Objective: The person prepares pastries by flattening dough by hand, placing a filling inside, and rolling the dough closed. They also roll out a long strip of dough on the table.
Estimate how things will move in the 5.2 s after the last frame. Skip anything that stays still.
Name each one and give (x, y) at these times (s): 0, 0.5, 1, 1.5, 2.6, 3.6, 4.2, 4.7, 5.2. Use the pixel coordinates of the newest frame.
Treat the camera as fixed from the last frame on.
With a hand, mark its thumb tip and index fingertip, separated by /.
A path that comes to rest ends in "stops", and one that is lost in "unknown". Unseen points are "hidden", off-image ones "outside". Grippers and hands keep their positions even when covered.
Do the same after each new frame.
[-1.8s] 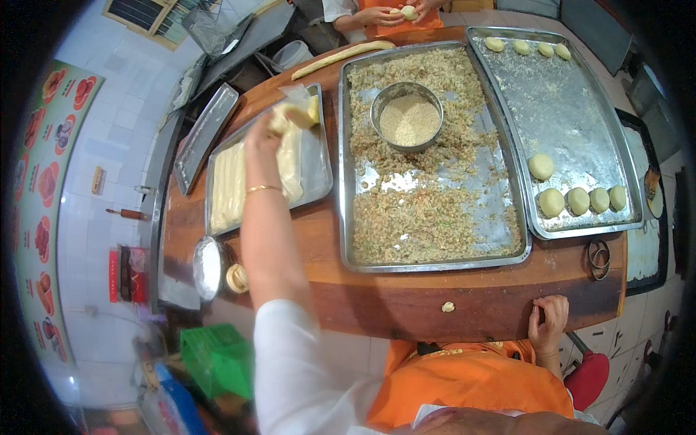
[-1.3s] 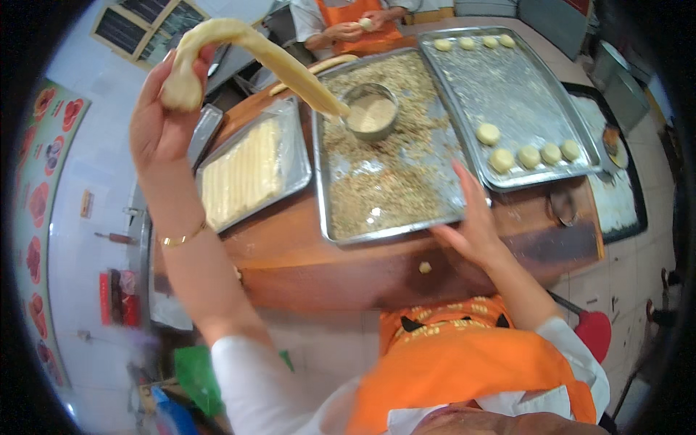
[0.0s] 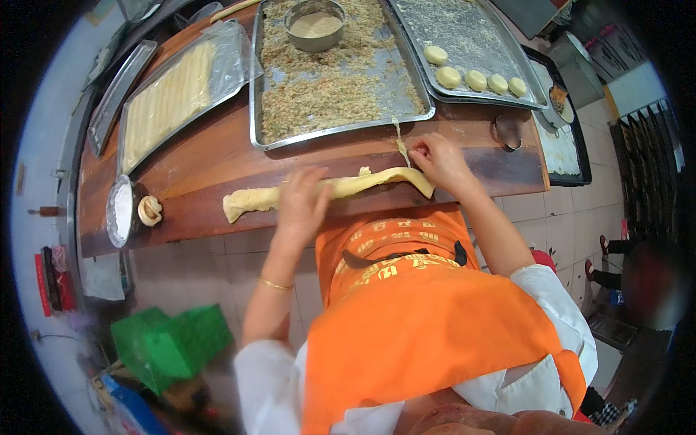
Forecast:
long dough strip: (335, 187) (310, 194) (348, 182) (333, 185) (343, 187) (335, 189) (341, 181) (324, 180) (323, 187)
left hand: (325, 185)/(320, 172) (362, 184)/(362, 167) (355, 181)/(355, 166) (359, 189)/(362, 180) (417, 168)/(415, 160) (385, 181)/(386, 157) (356, 174)/(351, 147) (348, 168)/(337, 144) (260, 208)/(255, 187)
right hand: (412, 155)/(418, 148) (397, 175)/(393, 164) (416, 179)/(412, 165) (417, 167)/(416, 160) (425, 164)/(425, 152) (420, 152)/(416, 147) (388, 194)/(381, 158) (367, 183)/(353, 146) (346, 190)/(336, 170)

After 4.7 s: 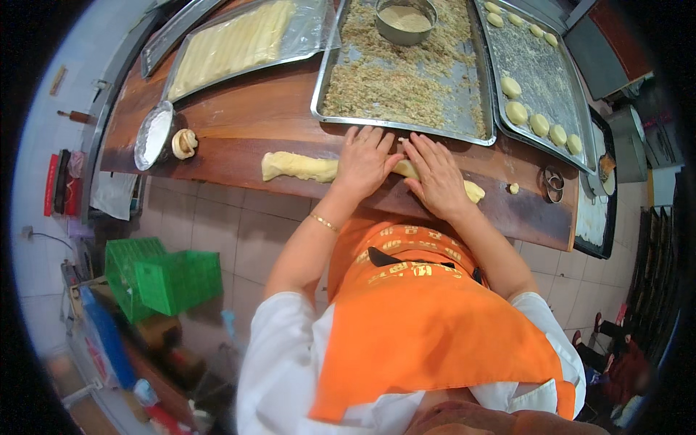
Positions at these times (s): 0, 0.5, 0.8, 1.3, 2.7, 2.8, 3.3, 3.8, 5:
left hand: (396, 166)/(394, 140) (298, 176)/(300, 154) (300, 142)/(294, 140) (301, 150)/(296, 139) (319, 166)/(312, 141) (307, 142)/(300, 120) (300, 146)/(294, 122) (290, 199)/(288, 169) (369, 171)/(363, 137)
right hand: (410, 186)/(409, 147) (388, 186)/(385, 164) (386, 159)/(385, 143) (349, 161)/(338, 139) (324, 188)/(317, 146) (315, 174)/(309, 133) (314, 183)/(306, 139) (329, 210)/(314, 170) (370, 182)/(369, 139)

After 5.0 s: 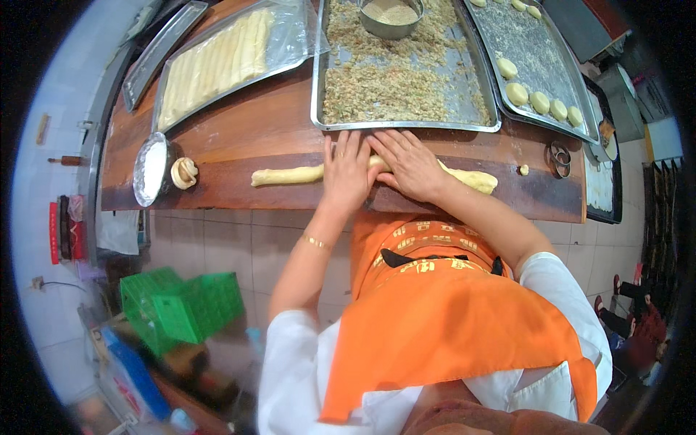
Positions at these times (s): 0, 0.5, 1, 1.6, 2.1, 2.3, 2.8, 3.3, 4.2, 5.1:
long dough strip: (376, 165) (370, 180) (369, 192) (376, 177) (362, 168) (361, 183) (370, 182) (362, 183) (351, 182) (344, 179)
left hand: (378, 174)/(367, 140) (340, 176)/(331, 147) (294, 195)/(284, 171) (373, 171)/(371, 150) (428, 185)/(435, 148) (415, 218)/(429, 182) (460, 194)/(461, 177) (454, 188)/(454, 182) (445, 180)/(449, 156) (472, 181)/(472, 175)
right hand: (382, 184)/(374, 141) (369, 194)/(356, 156) (382, 199)/(374, 180) (438, 172)/(439, 141) (444, 183)/(447, 143) (456, 211)/(453, 177) (473, 191)/(477, 172) (471, 191)/(469, 183) (489, 190)/(481, 179) (517, 174)/(520, 164)

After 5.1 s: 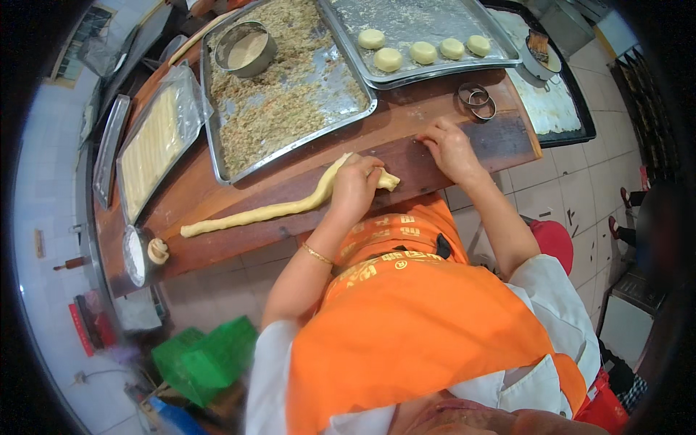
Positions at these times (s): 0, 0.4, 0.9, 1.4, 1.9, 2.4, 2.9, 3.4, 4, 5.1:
dough piece for one pastry: (386, 181) (382, 182) (386, 194) (388, 196) (389, 192) (322, 174) (307, 193) (300, 193) (298, 194) (265, 124)
left hand: (378, 170)/(377, 164) (366, 166)/(372, 145) (408, 164)/(409, 128) (416, 160)/(421, 123) (378, 197)/(390, 174) (313, 168)/(328, 153) (300, 187)/(310, 174) (290, 187)/(299, 174) (291, 183)/(301, 173) (260, 115)/(267, 108)
right hand: (427, 141)/(426, 128) (389, 166)/(381, 153) (431, 141)/(425, 129) (443, 154)/(437, 141) (413, 155)/(405, 147) (298, 96)/(296, 83) (274, 138)/(277, 124) (267, 85)/(269, 98) (287, 60)/(275, 77) (270, 127)/(265, 115)

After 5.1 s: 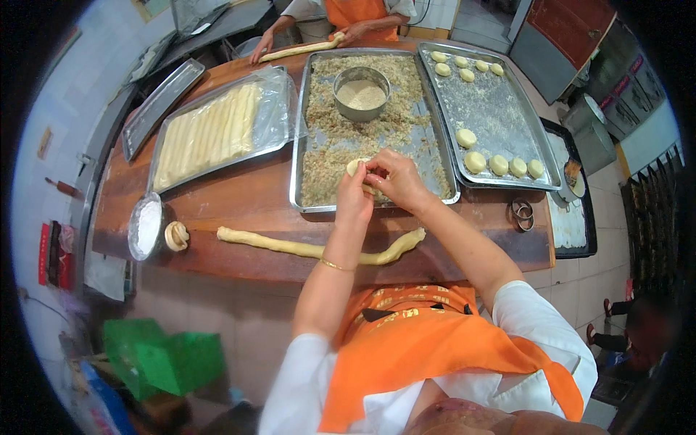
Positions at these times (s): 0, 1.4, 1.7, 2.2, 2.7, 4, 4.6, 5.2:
dough piece for one pastry: (360, 172) (366, 176) (364, 177) (357, 172) (390, 180) (396, 180) (408, 193) (417, 205)
left hand: (358, 162)/(365, 158) (343, 157)/(357, 159) (342, 160)/(357, 160) (336, 154)/(348, 154) (383, 162)/(388, 164) (376, 166)/(393, 162) (381, 175)/(398, 171) (389, 188)/(406, 181)
right hand: (366, 178)/(367, 165) (368, 169)/(365, 144) (368, 175)/(363, 157) (381, 176)/(381, 136) (387, 170)/(380, 129) (382, 198)/(374, 158) (389, 200)/(376, 183) (399, 208)/(379, 182)

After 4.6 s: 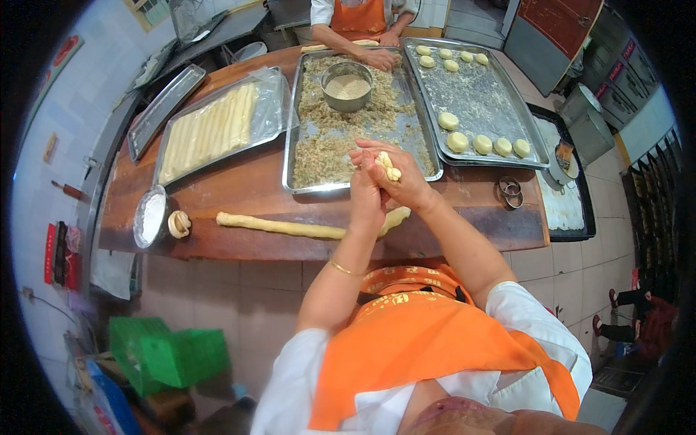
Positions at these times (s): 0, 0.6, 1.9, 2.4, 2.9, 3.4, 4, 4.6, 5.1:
dough piece for one pastry: (387, 167) (394, 176) (396, 182) (395, 183) (396, 182) (398, 185) (389, 185) (378, 189) (373, 194)
left hand: (362, 153)/(380, 150) (368, 162)/(386, 157) (378, 169)/(395, 165) (385, 172)/(399, 173) (379, 175)/(402, 181) (391, 182)/(396, 177) (391, 181)/(392, 181) (357, 180)/(377, 177) (354, 184)/(378, 184)
right hand: (366, 170)/(357, 159) (374, 175)/(358, 156) (394, 163)/(364, 159) (401, 156)/(363, 167) (409, 146)/(375, 174) (406, 152)/(368, 174) (391, 160)/(379, 171) (392, 179)/(395, 176) (388, 188)/(391, 182)

